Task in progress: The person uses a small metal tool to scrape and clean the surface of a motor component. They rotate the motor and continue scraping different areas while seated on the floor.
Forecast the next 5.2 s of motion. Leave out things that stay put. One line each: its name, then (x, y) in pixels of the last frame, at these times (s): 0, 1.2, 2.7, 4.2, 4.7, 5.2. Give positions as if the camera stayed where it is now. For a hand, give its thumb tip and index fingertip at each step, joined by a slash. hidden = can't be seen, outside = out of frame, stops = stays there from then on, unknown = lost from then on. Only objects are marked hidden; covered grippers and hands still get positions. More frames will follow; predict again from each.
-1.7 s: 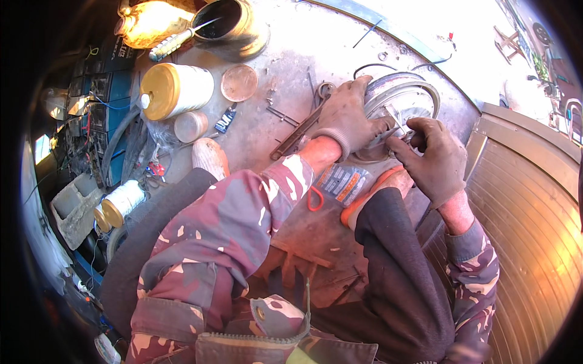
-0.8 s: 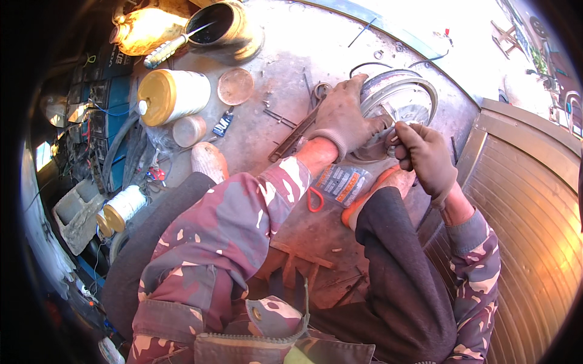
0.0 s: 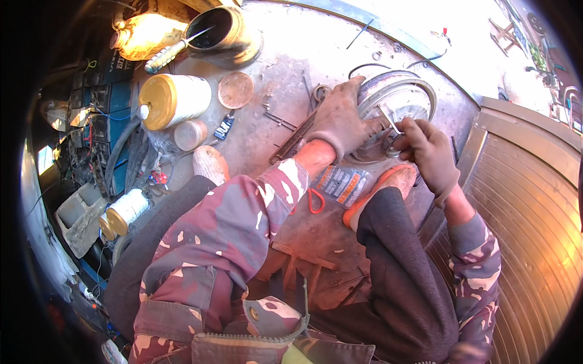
small metal hex key: (389, 119) (389, 119) (388, 116) (414, 132) (434, 116) (439, 121)
left hand: (381, 123)/(354, 78) (384, 123)/(354, 77) (380, 122)/(352, 77) (370, 110)/(345, 88) (400, 79)/(365, 62) (393, 72)/(371, 56)
right hand: (404, 121)/(398, 130) (402, 121)/(407, 121) (381, 133)/(401, 129) (432, 138)/(421, 131) (450, 127)/(439, 118) (454, 137)/(443, 124)

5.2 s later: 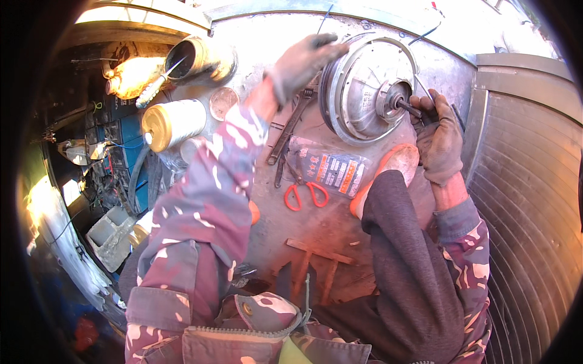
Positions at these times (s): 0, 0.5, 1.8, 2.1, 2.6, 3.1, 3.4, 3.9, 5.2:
round silver hub motor: (369, 89) (372, 84) (358, 95) (345, 95) stops
small metal hex key: (424, 88) (426, 80) (396, 104) (390, 107) (380, 109) (356, 113) (360, 133) (352, 146) (358, 151)
left hand: (350, 49)/(335, 41) (355, 124)/(330, 74) (255, 92)/(251, 88) (258, 103)/(253, 100) (262, 89)/(257, 89) (276, 95)/(283, 88) (327, 148)/(334, 139) (324, 147)/(330, 133) (334, 146)/(339, 138)
right hand: (444, 101)/(430, 91) (445, 90)/(432, 82) (417, 113)/(405, 107) (410, 114)/(397, 108) (402, 112)/(389, 109) (379, 119)/(369, 112) (380, 137)/(372, 131) (377, 150)/(366, 141) (371, 154)/(370, 153)

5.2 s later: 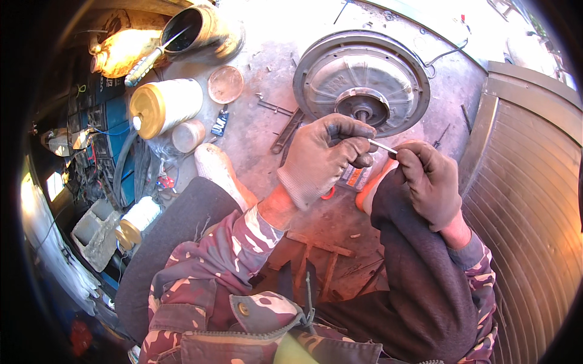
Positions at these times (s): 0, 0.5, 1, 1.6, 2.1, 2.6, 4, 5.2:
round silver hub motor: (361, 84) (361, 84) (361, 85) (392, 81) stops
small metal hex key: (384, 147) (399, 134) (421, 131) (426, 99) (406, 75) (403, 71) (399, 70) (403, 71)
small metal bolt: (370, 141) (385, 123) (410, 116) (413, 86) (391, 65) stops
left hand: (362, 141)/(365, 132) (364, 143)/(367, 111) (299, 79)/(293, 60) (376, 77)/(346, 41) (380, 81)/(348, 40) (385, 80)/(348, 42) (385, 84)/(349, 45) (381, 85)/(348, 47)
right hand: (400, 153)/(396, 150) (417, 141)/(400, 150) (440, 140)/(418, 148) (448, 111)/(433, 117) (423, 84)/(420, 85) (420, 80)/(418, 82) (412, 73)/(412, 67) (422, 75)/(419, 94)

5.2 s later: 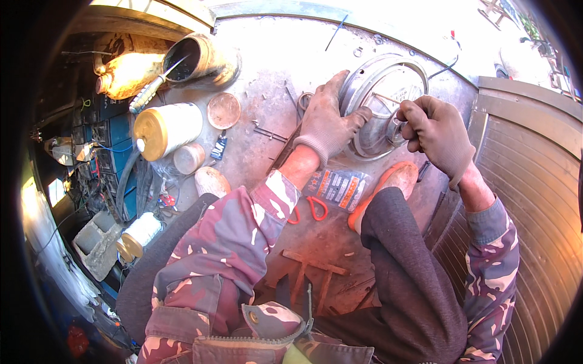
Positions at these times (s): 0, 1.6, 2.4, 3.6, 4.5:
right hand: (406, 103)/(404, 121) (411, 94)/(399, 116) (398, 112)/(419, 121) (393, 129)/(411, 119) (403, 89)/(398, 118)

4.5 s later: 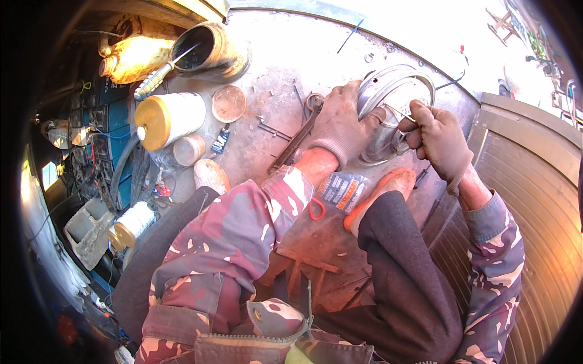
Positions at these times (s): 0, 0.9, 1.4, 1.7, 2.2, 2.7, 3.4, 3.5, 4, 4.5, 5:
left hand: (380, 114)/(351, 83) (381, 114)/(352, 83) (383, 110)/(355, 79) (382, 110)/(354, 79) (383, 110)/(356, 79) (383, 110)/(356, 80) (388, 110)/(363, 80) (389, 110)/(364, 80) (388, 111)/(363, 81) (382, 112)/(359, 82) (381, 114)/(358, 83)
right hand: (414, 101)/(405, 128) (406, 125)/(430, 125) (412, 108)/(405, 140) (405, 111)/(404, 142) (407, 111)/(404, 129) (402, 128)/(422, 123) (428, 106)/(414, 127) (429, 106)/(415, 129) (417, 117)/(422, 136) (402, 130)/(420, 129) (417, 109)/(411, 126)

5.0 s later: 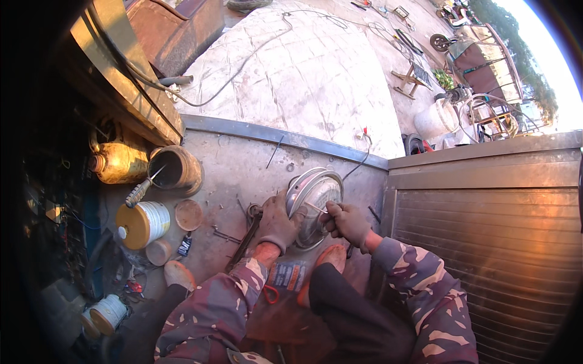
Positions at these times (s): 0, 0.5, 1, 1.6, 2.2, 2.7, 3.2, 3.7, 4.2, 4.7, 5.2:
right hand: (327, 201)/(327, 214) (325, 203)/(326, 224) (322, 211)/(335, 210) (326, 210)/(338, 211) (324, 219)/(329, 207) (335, 190)/(331, 207) (330, 209)/(338, 200) (324, 203)/(325, 214) (324, 205)/(330, 203) (326, 205)/(332, 199) (326, 207)/(334, 206)

